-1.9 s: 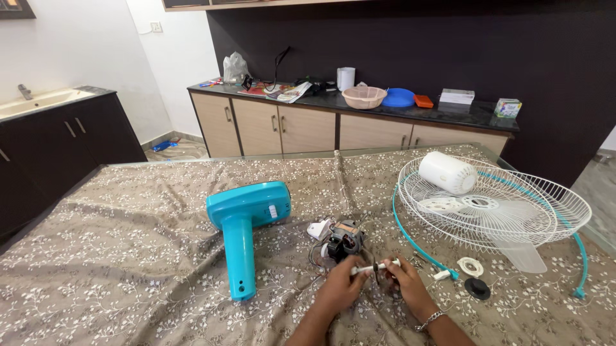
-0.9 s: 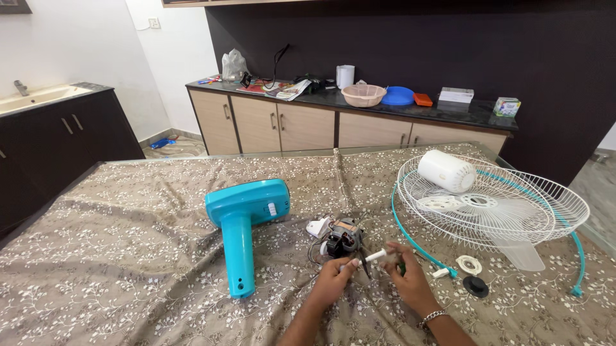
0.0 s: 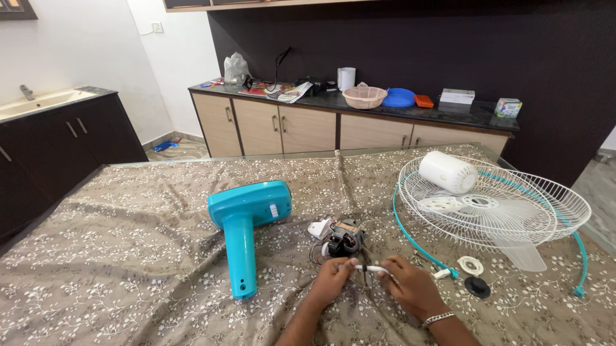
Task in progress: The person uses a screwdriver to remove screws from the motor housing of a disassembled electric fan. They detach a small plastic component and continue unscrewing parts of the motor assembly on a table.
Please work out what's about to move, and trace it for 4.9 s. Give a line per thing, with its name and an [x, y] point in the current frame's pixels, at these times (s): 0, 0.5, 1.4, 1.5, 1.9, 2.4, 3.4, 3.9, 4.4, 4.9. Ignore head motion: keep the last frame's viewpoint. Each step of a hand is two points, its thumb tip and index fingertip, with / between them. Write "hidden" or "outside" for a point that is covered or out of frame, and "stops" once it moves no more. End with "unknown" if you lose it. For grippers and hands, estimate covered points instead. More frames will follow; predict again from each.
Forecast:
white cylindrical plastic knob: [379, 269] [376, 269] [380, 268] [379, 268] [382, 268] [386, 269] [386, 270] [391, 264] [397, 254] [391, 269]
left hand: [353, 261]/[350, 277] [349, 257]/[350, 267] [353, 260]/[353, 261] [350, 263]/[349, 252] [354, 261]/[355, 264] [361, 272]/[356, 270] [361, 270]/[360, 267] [365, 274]/[360, 268] [356, 272]/[353, 271] [347, 256]/[351, 262]
right hand: [382, 275]/[382, 268] [382, 269]/[384, 278] [382, 268]/[387, 274] [383, 268]/[386, 273] [388, 266]/[387, 273] [391, 265]/[394, 274] [391, 264]/[392, 274] [396, 260]/[395, 268] [394, 257]/[391, 252] [380, 269]/[383, 272]

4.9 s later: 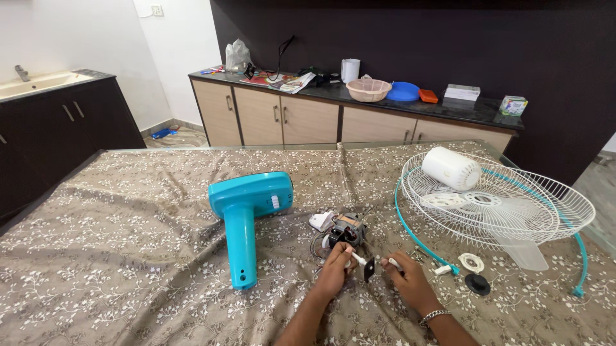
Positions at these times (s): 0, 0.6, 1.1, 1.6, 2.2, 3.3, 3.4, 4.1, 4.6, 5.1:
black plastic cover with white shaft: [369, 268] [376, 253] [386, 256] [406, 236] [412, 241] stops
white cylindrical plastic knob: [394, 262] [402, 256] [401, 257] [413, 235] hidden hidden hidden hidden [422, 247] [422, 247]
small white plastic gear: hidden [358, 265] [359, 266] [371, 263] [391, 266] hidden hidden hidden [424, 259] [424, 259]
left hand: [349, 248]/[354, 254] [358, 252]/[360, 259] [361, 255]/[363, 259] [376, 263]/[377, 259] [390, 274]/[387, 259] [385, 266]/[376, 255] [381, 263]/[373, 255] [342, 258]/[333, 227] [308, 245]/[316, 234] [324, 259]/[320, 230]
right hand: [382, 262]/[385, 265] [390, 258]/[390, 256] [390, 257]/[393, 265] [406, 239]/[416, 236] [397, 258]/[398, 258] [421, 247]/[424, 238] [418, 243]/[421, 235] [399, 254]/[405, 243] [383, 270]/[373, 247] [383, 271]/[378, 270]

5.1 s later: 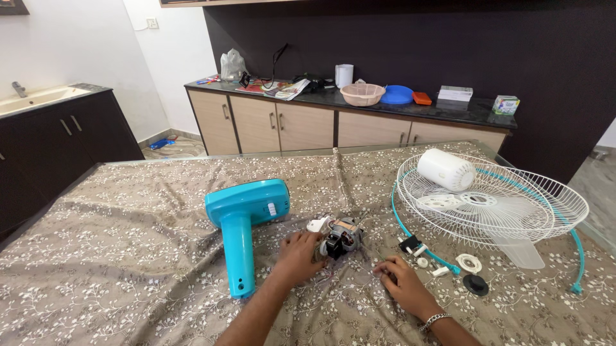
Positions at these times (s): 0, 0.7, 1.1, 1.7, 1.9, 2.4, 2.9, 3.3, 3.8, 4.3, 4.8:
fan motor assembly with white mount: [342, 238] [351, 240] [360, 245] [357, 247] [358, 247] [353, 252] stops
green-handled screwdriver: hidden [386, 272] [386, 265] [384, 267] [385, 267] [385, 265] [385, 258] [382, 262] stops
left hand: [322, 265]/[318, 236] [339, 260]/[338, 239] [357, 264]/[360, 247] [343, 253]/[362, 229] [350, 261]/[362, 232] [356, 275]/[362, 239] [351, 269]/[349, 234] [348, 270]/[348, 235] [351, 268]/[352, 235] stops
right hand: [381, 276]/[376, 274] [388, 272]/[380, 267] [368, 261]/[379, 250] [367, 264]/[373, 256] [369, 264]/[373, 254] [376, 267]/[382, 248] [380, 263]/[382, 245] [379, 267]/[376, 256] [373, 260]/[377, 258] [371, 263]/[381, 245] [375, 262]/[382, 260]

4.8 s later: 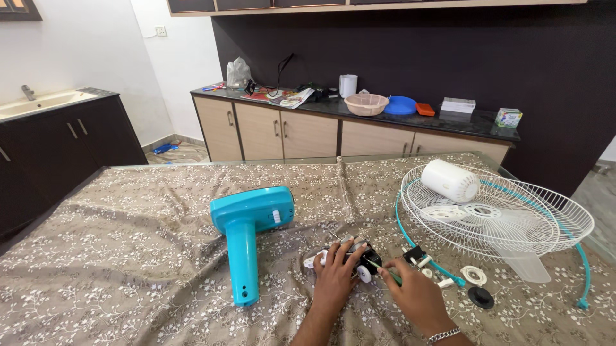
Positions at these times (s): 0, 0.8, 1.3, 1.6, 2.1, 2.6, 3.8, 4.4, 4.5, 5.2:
green-handled screwdriver: [387, 273] [385, 273] [383, 270] [382, 270] [375, 263] stops
right hand: [382, 272]/[388, 270] [384, 275]/[388, 275] [387, 270]/[379, 278] [381, 271]/[387, 281] [372, 267]/[379, 265] [373, 265]/[385, 271] [372, 281]/[365, 266] [377, 274]/[375, 262] [380, 277]/[377, 266] [375, 279]/[375, 269]

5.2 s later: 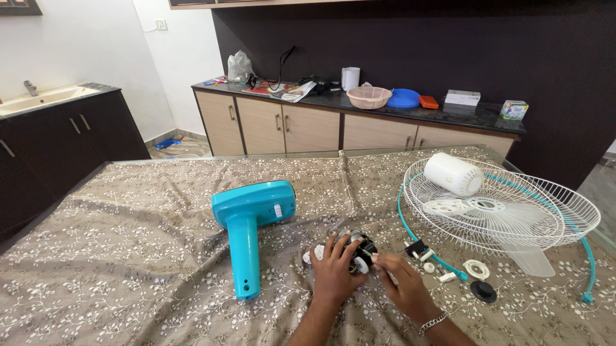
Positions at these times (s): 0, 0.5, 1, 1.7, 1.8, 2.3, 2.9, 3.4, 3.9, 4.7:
green-handled screwdriver: [375, 257] [373, 256] [374, 258] [373, 256] [376, 257] [377, 259] [375, 257] [372, 255] [378, 273] [387, 256]

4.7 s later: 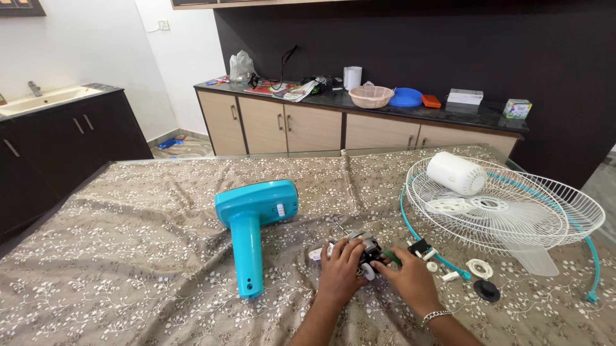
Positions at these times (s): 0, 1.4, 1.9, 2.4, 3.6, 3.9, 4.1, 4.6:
green-handled screwdriver: [390, 256] [374, 256] [377, 252] [374, 257] [378, 250] [376, 251] [373, 259] [380, 249]

